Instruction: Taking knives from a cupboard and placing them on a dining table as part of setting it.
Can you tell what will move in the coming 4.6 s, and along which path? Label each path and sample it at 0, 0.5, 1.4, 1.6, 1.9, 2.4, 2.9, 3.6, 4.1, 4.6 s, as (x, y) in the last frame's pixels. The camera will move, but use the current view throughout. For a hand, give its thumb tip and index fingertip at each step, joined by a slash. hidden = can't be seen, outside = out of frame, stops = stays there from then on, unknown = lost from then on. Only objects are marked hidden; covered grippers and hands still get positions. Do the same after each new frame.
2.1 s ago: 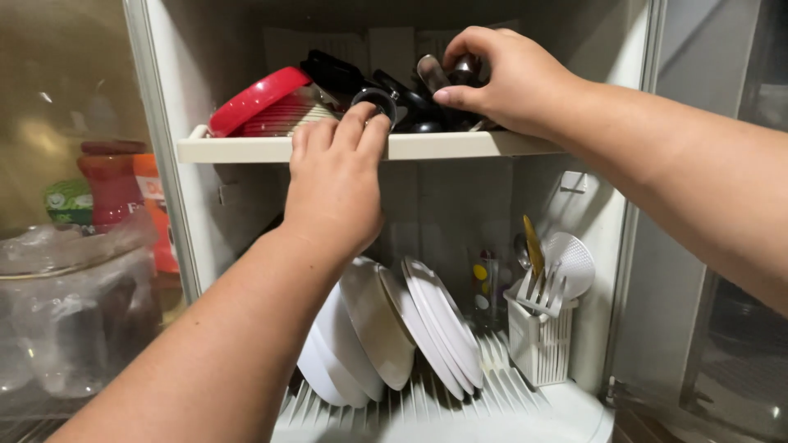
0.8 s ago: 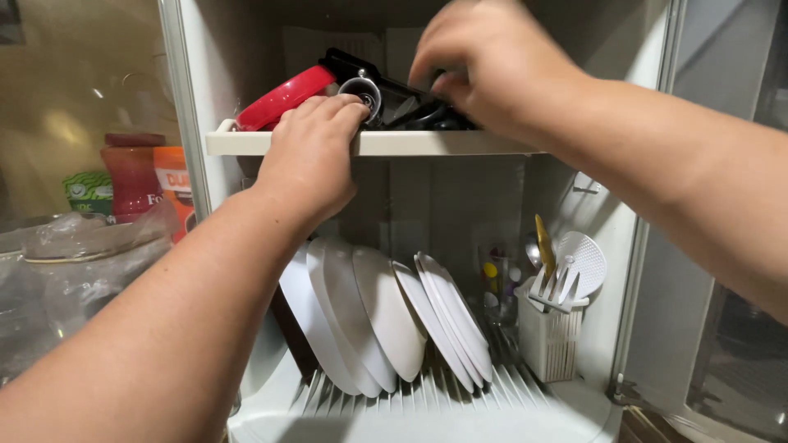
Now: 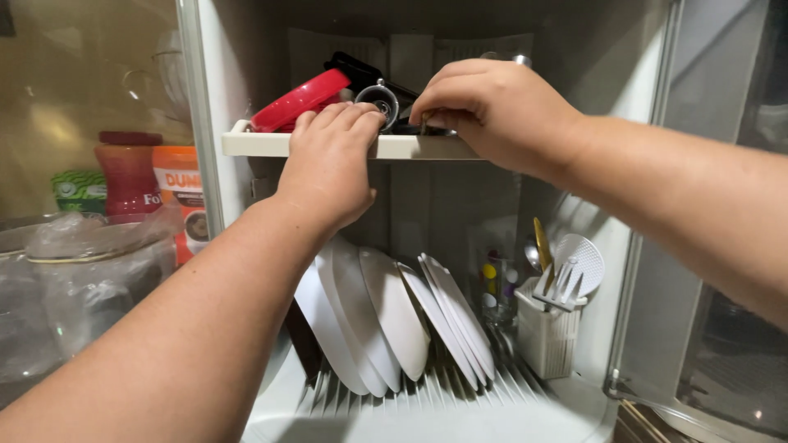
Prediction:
gold table knife: (425, 127) (530, 128) (580, 193) (697, 204) (773, 179) (560, 276) (496, 306) (497, 303) (494, 306) (500, 309)
round metal grinder part: (377, 106) (423, 108) (423, 108) (423, 108) (423, 108) (423, 108) (423, 108) (445, 94) (446, 94) (514, 97)
left hand: (367, 185)/(381, 114) (417, 167)/(407, 142) (438, 121)/(461, 147) (425, 124)/(441, 159) (416, 109)/(424, 153) (492, 221)/(526, 238) (482, 249)/(505, 246) (486, 254)/(506, 249) stops
right hand: (433, 132)/(419, 124) (565, 124)/(562, 117) (695, 255)/(734, 243) outside outside (689, 320)/(705, 305) (538, 119)/(530, 96) (455, 102)/(451, 80) (445, 120)/(455, 75) (582, 132)/(570, 125)

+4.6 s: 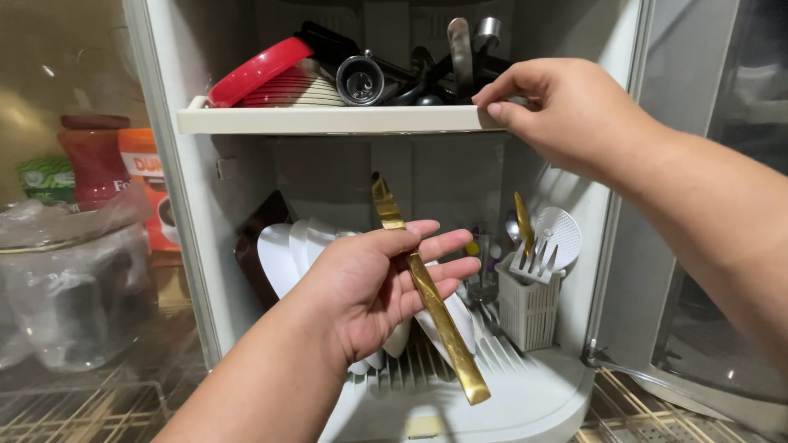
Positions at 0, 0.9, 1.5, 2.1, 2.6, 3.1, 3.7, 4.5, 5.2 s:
gold table knife: (421, 278) (428, 291) (426, 311) (421, 317) (430, 314) (429, 286) (419, 297) (402, 295) (391, 297)
gold table knife: (524, 225) (524, 225) (524, 225) (511, 226) (529, 205) (588, 157) (400, 276) (380, 265) (393, 266)
bunch of black and steel utensils: (464, 64) (464, 64) (464, 64) (464, 64) (464, 64) (464, 64) (464, 64) (435, 69) hidden
left hand: (408, 231)/(432, 226) (417, 244)/(437, 238) (419, 274)/(434, 265) (422, 294)/(441, 290) (435, 293)/(453, 289) (444, 270)/(459, 263) (430, 278)/(454, 283) (415, 283)/(435, 292) (403, 279)/(424, 287)
right hand: (490, 112)/(484, 106) (481, 102)/(462, 101) (553, 211)/(532, 206) (506, 200)/(492, 190) (516, 192)/(513, 181) (623, 91)/(621, 81) (462, 148)/(463, 132) (424, 60)/(435, 42) unknown

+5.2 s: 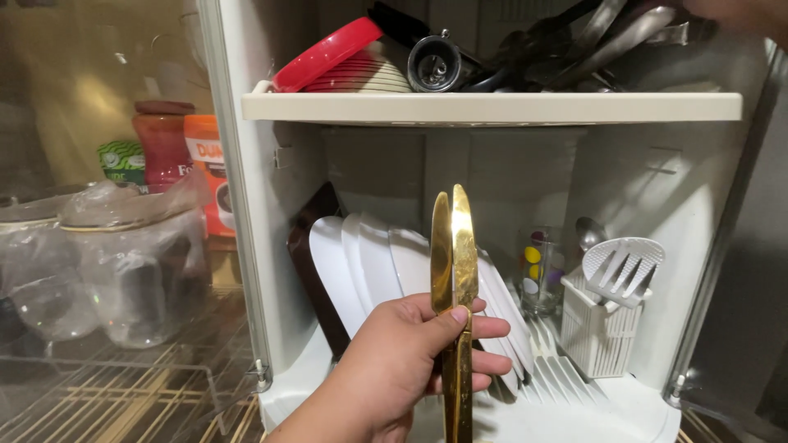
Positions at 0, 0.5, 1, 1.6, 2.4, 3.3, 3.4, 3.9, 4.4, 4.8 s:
gold table knife: (443, 320) (444, 319) (443, 319) (445, 324) (431, 330) (425, 324) (423, 324) (424, 324) (428, 323) (415, 323)
gold table knife: (464, 314) (465, 313) (465, 313) (469, 318) (457, 324) (448, 318) (446, 320) (447, 320) (452, 317) (437, 317)
bunch of black and steel utensils: hidden hidden (567, 46) (592, 35) (537, 52) (509, 58) (509, 55) (497, 67) (509, 50) (519, 50)
left hand: (459, 302)/(482, 311) (460, 304)/(484, 309) (461, 304)/(485, 312) (462, 301)/(489, 315) (451, 305)/(479, 317) (446, 294)/(473, 307) (445, 295)/(472, 308) (444, 296)/(471, 308) (452, 293)/(474, 308) (437, 291)/(463, 306)

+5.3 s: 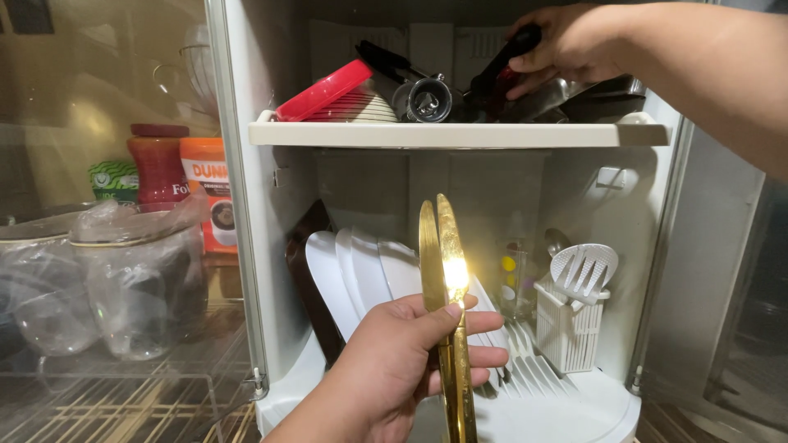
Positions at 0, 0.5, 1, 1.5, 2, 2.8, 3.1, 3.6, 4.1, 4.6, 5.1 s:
gold table knife: (438, 325) (444, 323) (449, 325) (453, 326) (437, 327) (541, 396) outside outside outside outside outside
gold table knife: (458, 320) (463, 318) (470, 321) (476, 323) (456, 323) (561, 393) outside outside outside outside outside
bunch of black and steel utensils: (515, 71) (516, 68) (520, 74) (533, 66) (612, 71) stops
left hand: (458, 291)/(478, 308) (460, 299)/(482, 306) (465, 301)/(489, 313) (471, 308)/(494, 317) (445, 301)/(466, 300) (568, 403)/(583, 388) (728, 436)/(723, 422) outside (754, 442)/(760, 442) outside outside
right hand: (514, 64)/(506, 36) (516, 76)/(506, 41) (536, 99)/(518, 43) (526, 101)/(531, 72) (497, 334)/(492, 300) outside outside (700, 98)/(693, 92) (781, 99)/outside outside outside

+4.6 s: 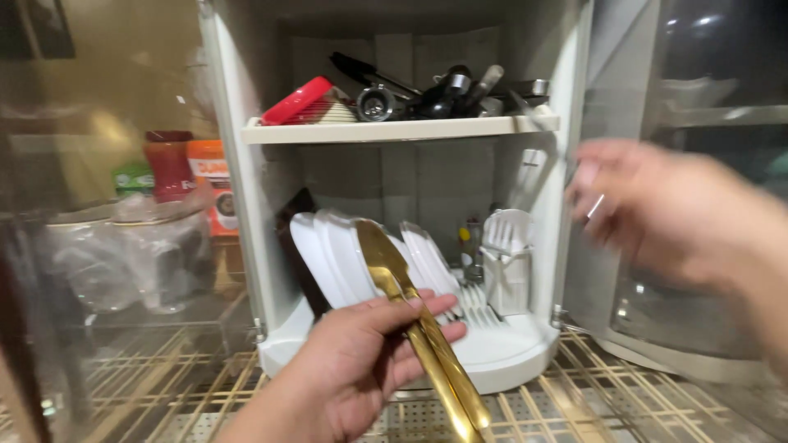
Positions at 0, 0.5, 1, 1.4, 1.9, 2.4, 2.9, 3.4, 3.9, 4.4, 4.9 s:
gold table knife: (412, 330) (387, 366) outside hidden hidden hidden hidden hidden hidden hidden hidden
gold table knife: (426, 322) (401, 357) outside hidden hidden hidden hidden hidden hidden hidden hidden
silver table knife: (560, 156) (415, 315) outside outside hidden hidden hidden hidden hidden hidden hidden
left hand: (416, 297)/(435, 302) (392, 336)/(407, 333) outside unknown
right hand: (584, 172)/(575, 160) (456, 401)/(425, 360) outside outside unknown

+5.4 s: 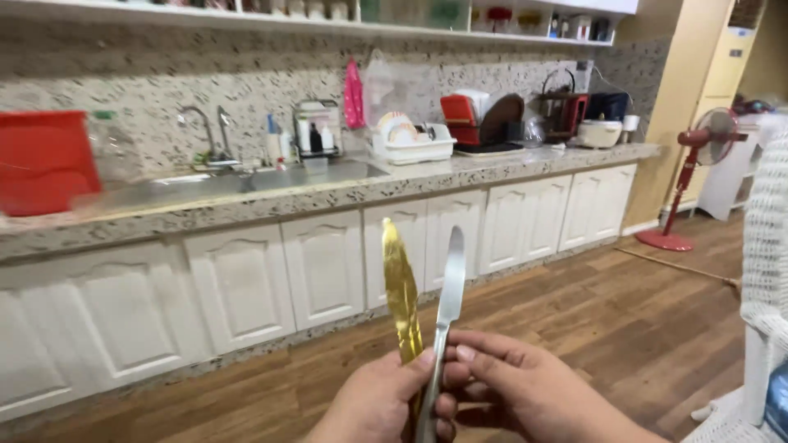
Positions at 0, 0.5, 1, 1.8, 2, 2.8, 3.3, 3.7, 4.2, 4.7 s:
gold table knife: (406, 332) (403, 260) (425, 214) (408, 188) (409, 179) (395, 179) (399, 181) (418, 179) (491, 195) (617, 217)
gold table knife: (415, 331) (408, 259) (429, 214) (411, 188) (412, 179) (398, 179) (402, 180) (420, 178) (494, 195) (621, 217)
silver table knife: (442, 330) (429, 263) (446, 213) (418, 187) (418, 178) (405, 179) (408, 180) (426, 178) (501, 196) (631, 220)
silver table knife: hidden hidden hidden hidden (427, 147) (415, 157) (427, 151) (457, 127) (503, 166) (612, 177)
left hand: (428, 350)/(446, 358) (418, 277)/(432, 284) (431, 228)/(445, 234) (418, 191)/(424, 194) (418, 183)/(424, 186) (406, 186)/(411, 188) (409, 186)/(414, 188) (428, 181)/(433, 186) (500, 202)/(505, 209) (617, 235)/(628, 243)
right hand: (466, 360)/(438, 344) (459, 224)/(443, 234) (469, 190)/(456, 194) (457, 174)/(451, 178) (452, 172)/(448, 176) (417, 171)/(419, 173) (426, 159)/(427, 161) (459, 127)/(457, 133) (511, 180)/(508, 187) (627, 203)/(626, 212)

